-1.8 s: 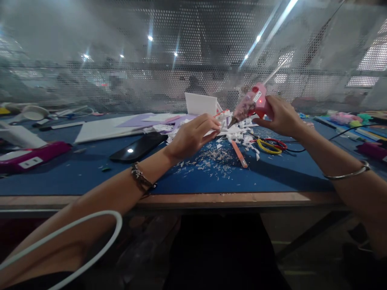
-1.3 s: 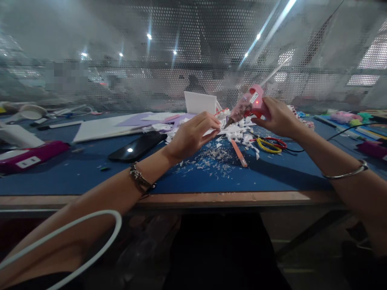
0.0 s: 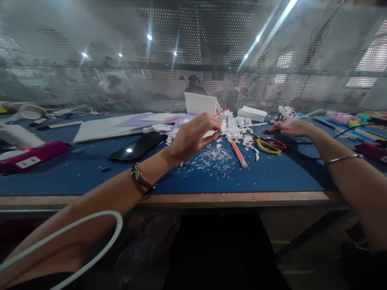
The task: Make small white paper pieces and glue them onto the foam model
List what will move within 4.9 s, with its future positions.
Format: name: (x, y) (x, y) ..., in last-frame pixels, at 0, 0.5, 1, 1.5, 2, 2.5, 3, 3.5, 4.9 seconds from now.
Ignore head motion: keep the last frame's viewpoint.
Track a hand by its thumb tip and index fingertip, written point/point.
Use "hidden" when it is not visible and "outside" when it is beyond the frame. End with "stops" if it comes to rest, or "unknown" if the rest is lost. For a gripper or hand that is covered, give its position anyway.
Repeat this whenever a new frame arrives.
pink hot glue gun: (273, 109) (291, 132) stops
yellow and red scissors: (267, 145) (267, 145) (267, 145) (267, 145) (267, 145) (267, 145) (266, 144) (247, 122) (239, 140)
small white paper piece: (222, 127) (225, 132) (227, 133) (228, 134) (229, 136) (225, 131) (219, 123) (212, 111) (215, 115)
left hand: (218, 135)/(219, 132) (222, 137)/(220, 129) (225, 138)/(223, 131) (226, 140)/(227, 133) (228, 142)/(229, 131) (225, 139)/(229, 126) (216, 124)/(217, 121) (207, 114)/(209, 108) (215, 119)/(213, 114)

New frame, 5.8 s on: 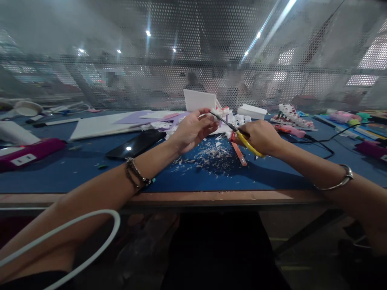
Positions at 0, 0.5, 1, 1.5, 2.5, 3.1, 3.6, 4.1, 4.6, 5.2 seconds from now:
yellow and red scissors: (239, 135) (240, 138) (259, 118) (273, 145) stops
orange craft knife: (239, 153) (239, 153) (239, 153) (239, 153) (253, 137) (256, 135) (244, 132) stops
small white paper piece: (213, 113) (215, 118) (218, 127) (225, 144) (223, 156) stops
left hand: (214, 117)/(212, 113) (217, 125)/(216, 118) (219, 132)/(218, 127) (224, 144)/(225, 141) (221, 158)/(227, 156) (221, 160)/(223, 157) (220, 160)/(222, 158) (220, 160)/(223, 158) (222, 161)/(221, 157) (222, 160)/(219, 158)
right hand: (231, 140)/(244, 138) (229, 142)/(245, 141) (249, 119)/(262, 126) unknown

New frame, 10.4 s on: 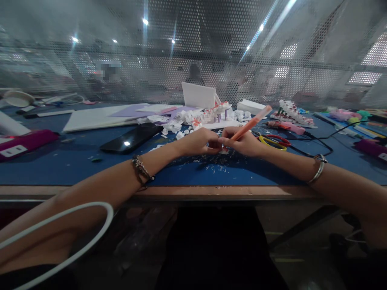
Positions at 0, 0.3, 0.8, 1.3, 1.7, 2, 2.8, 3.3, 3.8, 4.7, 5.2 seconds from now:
pink hot glue gun: (290, 127) (290, 127) (290, 127) (290, 127) (290, 127) (290, 127) (290, 127) (285, 124) (293, 102) (244, 85) (244, 84)
orange craft knife: (249, 126) (248, 126) (246, 123) (246, 125) (255, 114) (272, 100) (246, 147) stops
small white paper piece: (224, 151) (224, 151) (224, 151) (225, 152) (228, 152) (228, 152) (222, 139) (213, 120) (207, 111) (206, 107) (206, 107)
left hand: (220, 150)/(218, 151) (219, 151)/(220, 151) (220, 152)/(220, 154) (220, 154)/(220, 155) (221, 158)/(221, 150) (225, 157)/(236, 148) (224, 144)/(227, 141) (212, 122)/(215, 117) (204, 112)/(207, 107) (202, 106)/(206, 109) (202, 106)/(205, 110)
right hand: (219, 140)/(226, 144) (219, 141)/(227, 144) (219, 140)/(229, 144) (219, 142)/(229, 147) (227, 130)/(236, 137) (240, 113)/(248, 123) (288, 112)/(295, 111) (286, 126)/(288, 125) (288, 111)/(292, 114) (249, 110)/(250, 92) (252, 108)/(251, 92)

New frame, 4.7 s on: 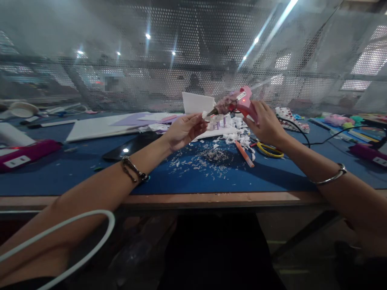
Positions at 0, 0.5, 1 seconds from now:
pink hot glue gun: (238, 101) (239, 101) (252, 94)
right hand: (246, 119)/(247, 102) (249, 116)/(248, 101) (256, 111)/(260, 98)

